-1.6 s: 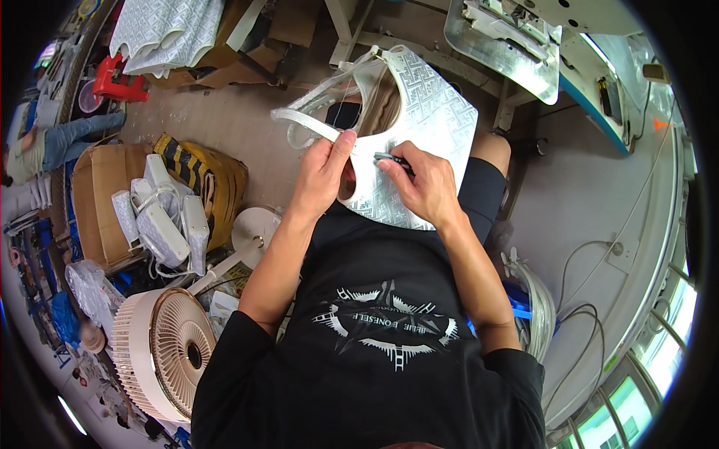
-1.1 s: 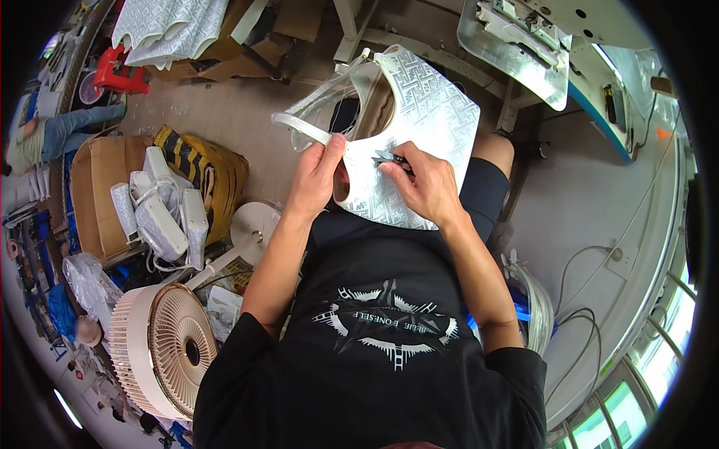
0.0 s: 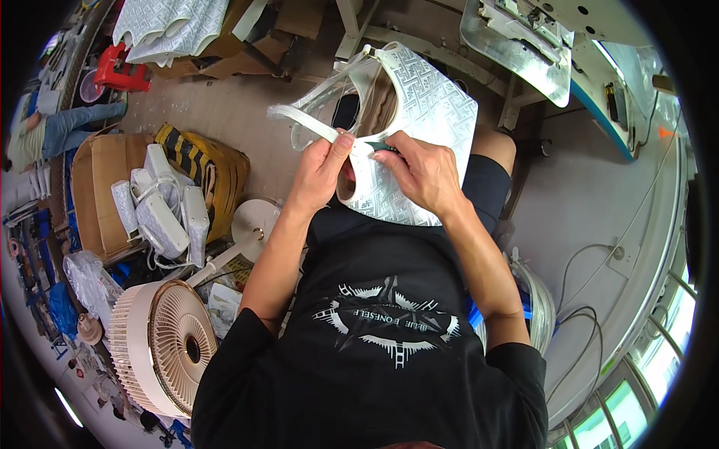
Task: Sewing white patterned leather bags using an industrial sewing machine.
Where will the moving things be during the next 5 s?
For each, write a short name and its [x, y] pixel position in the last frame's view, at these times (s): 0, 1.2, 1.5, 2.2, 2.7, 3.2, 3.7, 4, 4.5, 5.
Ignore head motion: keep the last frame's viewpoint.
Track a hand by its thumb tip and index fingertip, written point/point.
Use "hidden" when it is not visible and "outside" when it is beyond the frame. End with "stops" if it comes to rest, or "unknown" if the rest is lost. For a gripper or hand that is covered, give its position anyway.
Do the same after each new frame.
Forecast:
white patterned leather handbag: [410, 126] [391, 141] [390, 142] [392, 141] [390, 140] [388, 142] [400, 144] stops
black thread snips: [382, 147] [356, 121] [372, 125] [359, 156] [345, 160] [371, 139] [364, 162] [356, 166] [357, 171] [352, 165]
small white leather tab: [359, 147] [324, 144] [327, 149] [329, 160] [325, 167] [322, 159] [332, 164] [335, 163] [330, 172] [337, 171]
left hand: [347, 135]/[354, 152] [315, 144]/[310, 138] [316, 156]/[325, 148] [322, 165]/[331, 157] [317, 168]/[327, 162] [332, 162]/[318, 159] [327, 163]/[316, 174] [333, 164]/[320, 172] [324, 167]/[319, 183] [335, 175]/[324, 182]
right hand: [378, 159]/[393, 149] [345, 136]/[345, 125] [368, 132]/[366, 129] [360, 166]/[375, 155] [346, 170]/[359, 159] [378, 145]/[384, 148] [368, 170]/[378, 162] [361, 175]/[376, 163] stops

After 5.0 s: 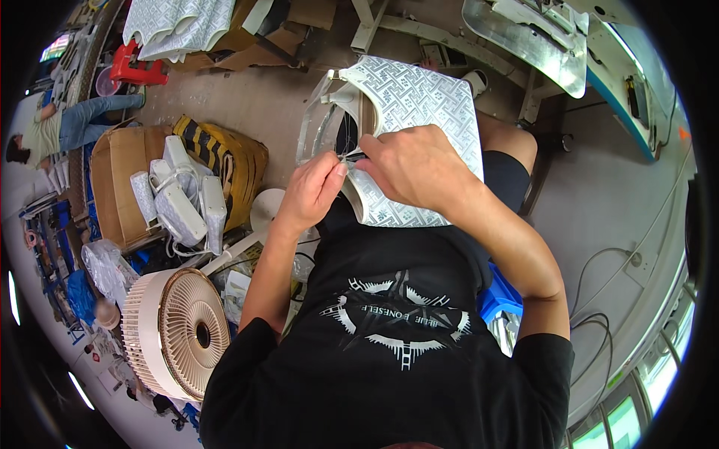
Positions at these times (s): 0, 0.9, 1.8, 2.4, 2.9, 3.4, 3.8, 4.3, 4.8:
black thread snips: [358, 157] [369, 165] [374, 160] [368, 162] [387, 166] [373, 168] [385, 169] [392, 163] [427, 158]
small white leather tab: [345, 163] [351, 165] [350, 170] [354, 171] [351, 169] [354, 171] [354, 173] [342, 167] [344, 146]
left hand: [343, 166]/[332, 174] [347, 166]/[338, 176] [341, 167]/[334, 184] [348, 171]/[336, 184] [339, 167]/[336, 185] [344, 168]/[337, 184] [341, 167]/[335, 188] [324, 162]/[325, 184] [318, 141]/[325, 147]
right hand: [363, 167]/[383, 159] [378, 177]/[397, 164] [376, 171]/[401, 160] [372, 175]/[397, 164] [386, 175]/[400, 163] [379, 181]/[402, 169] [385, 181]/[407, 169] [383, 176]/[397, 162] [398, 179]/[405, 163]

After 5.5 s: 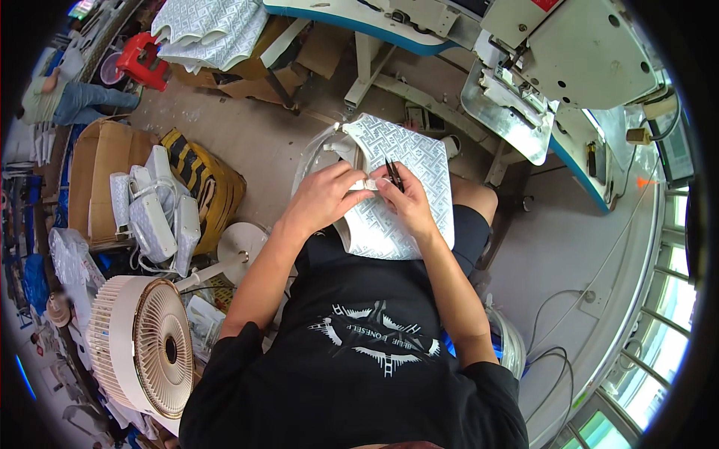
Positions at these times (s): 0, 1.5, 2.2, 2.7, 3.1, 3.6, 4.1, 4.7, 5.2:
white patterned leather handbag: [399, 189] [372, 190] [373, 186] [373, 178] [365, 163] [352, 162] [363, 164] [388, 145] [393, 154]
black thread snips: [394, 175] [367, 180] [366, 182] [369, 185] [357, 175] [346, 173] [351, 175] [372, 184] [390, 193]
small white leather tab: [364, 184] [263, 333] hidden hidden hidden hidden hidden hidden hidden
left hand: [366, 195]/[362, 176] [255, 333]/[262, 337] [258, 289]/[260, 286] [257, 122]/[252, 116] [231, 96]/[234, 90] [221, 111]/[217, 103] [355, 27]/[360, 21] [367, 16]/[367, 2] [339, 49]/[336, 45]
right hand: [377, 181]/[375, 175] [361, 181]/[357, 185] [357, 183]/[355, 189] [363, 192]/[361, 199] [345, 190]/[343, 196] [336, 186]/[333, 190] [341, 187]/[336, 192] [367, 191]/[361, 183] [394, 206]/[387, 191]

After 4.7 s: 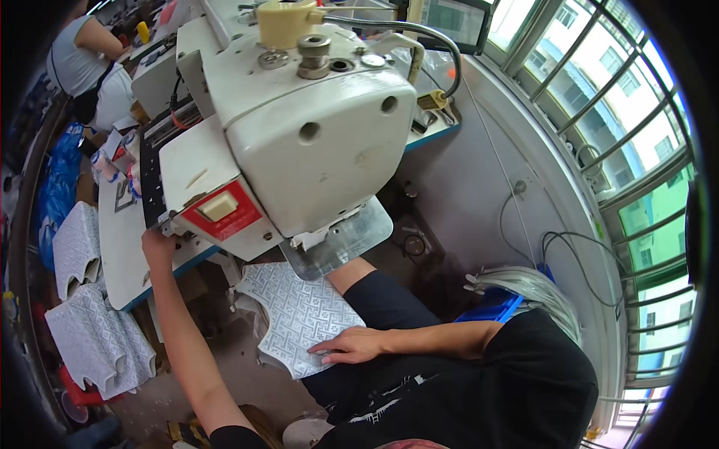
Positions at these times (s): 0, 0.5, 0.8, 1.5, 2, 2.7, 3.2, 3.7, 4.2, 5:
white patterned leather handbag: [298, 314] [307, 313] [304, 317] [345, 379] [380, 386] [384, 381] [387, 385] [412, 405] [414, 403] [434, 355]
black thread snips: [322, 346] [339, 337] [355, 284] [397, 134] stops
small white leather tab: hidden [175, 283] [271, 318] [313, 387] [346, 347] [310, 308] [316, 321] [353, 343] [543, 253] [305, 287]
left hand: [175, 235]/[164, 223] [192, 286]/[186, 283] [267, 330]/[258, 326] [291, 388]/[289, 381] [338, 353]/[326, 345] [299, 328]/[294, 321] [306, 341]/[299, 332] [307, 393]/[329, 356] [512, 290]/[489, 273] [334, 301]/[332, 287]
right hand: [326, 357]/[316, 352] [349, 338]/[333, 333] [412, 197]/[412, 192] [382, 264]/[364, 265] [365, 327]/[344, 322] [403, 356]/[387, 361] [397, 355]/[390, 364] [410, 293]/[407, 316] [457, 337]/[431, 343] [536, 309]/[524, 339]

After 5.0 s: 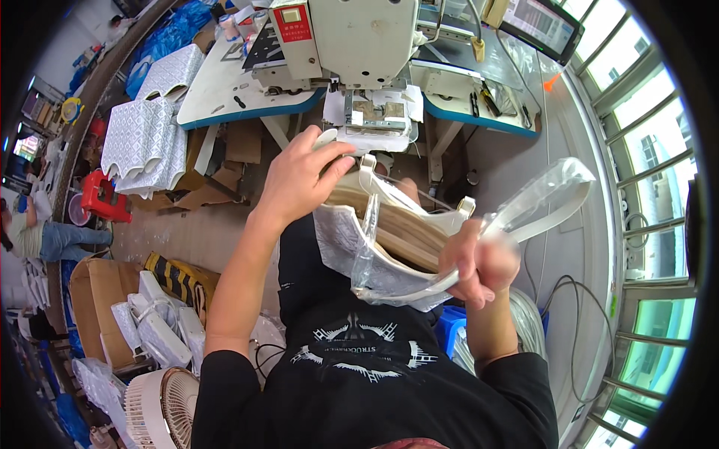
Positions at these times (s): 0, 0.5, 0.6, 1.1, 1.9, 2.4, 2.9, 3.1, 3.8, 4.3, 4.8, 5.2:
white patterned leather handbag: [382, 241] [384, 243] [389, 244] [353, 241] [393, 235] [400, 233] [401, 231] [398, 229] [395, 233] [398, 229] stops
small white leather tab: [326, 138] [311, 158] [326, 176] [319, 212] [393, 180] hidden hidden hidden [392, 198] [396, 211] [400, 225] [396, 219]
left hand: [340, 161]/[346, 155] [325, 172]/[323, 168] [345, 200]/[341, 185] [326, 217]/[328, 225] [397, 207]/[393, 207] [383, 216]/[380, 231] [404, 219]/[396, 236] [404, 211]/[399, 224] [404, 211]/[399, 221] [402, 215]/[402, 229] [407, 240]/[406, 254] [407, 232]/[413, 241]
right hand: [496, 245]/[469, 274] [485, 269]/[458, 294] [502, 250]/[476, 273] [463, 224]/[436, 254] [464, 145]/[441, 140] [440, 204]/[442, 202] [422, 168]/[412, 174] [419, 169]/[408, 177] [406, 200]/[398, 206] [420, 184]/[413, 190] [466, 159]/[446, 163] [418, 205]/[409, 212]

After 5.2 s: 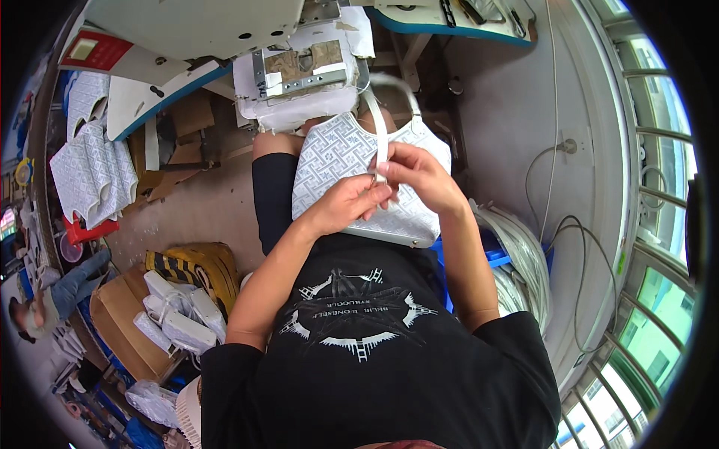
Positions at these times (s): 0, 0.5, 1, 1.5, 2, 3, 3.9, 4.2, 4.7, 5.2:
white patterned leather handbag: [368, 182] [373, 185] [372, 183] [373, 184] [370, 185] [368, 187] [375, 195] [374, 194] [375, 197] [364, 188]
small white leather tab: [367, 171] [359, 163] [359, 188] [382, 176] [383, 180] [387, 179] [429, 170] [410, 155] [401, 147] outside
left hand: [382, 188]/[392, 194] [344, 168]/[361, 158] [355, 174]/[365, 182] [362, 169]/[366, 179] [369, 170]/[368, 182] [370, 181]/[365, 195] [390, 176]/[389, 196] [382, 168]/[387, 182] [384, 159]/[386, 176] [311, 135]/[293, 113]
right hand: [390, 156]/[381, 163] [379, 157]/[378, 153] [376, 165]/[383, 148] [403, 170]/[404, 163] [380, 190]/[384, 173] [392, 184]/[394, 169] [424, 141]/[395, 110] [439, 142]/[437, 110] [422, 138]/[424, 109] outside

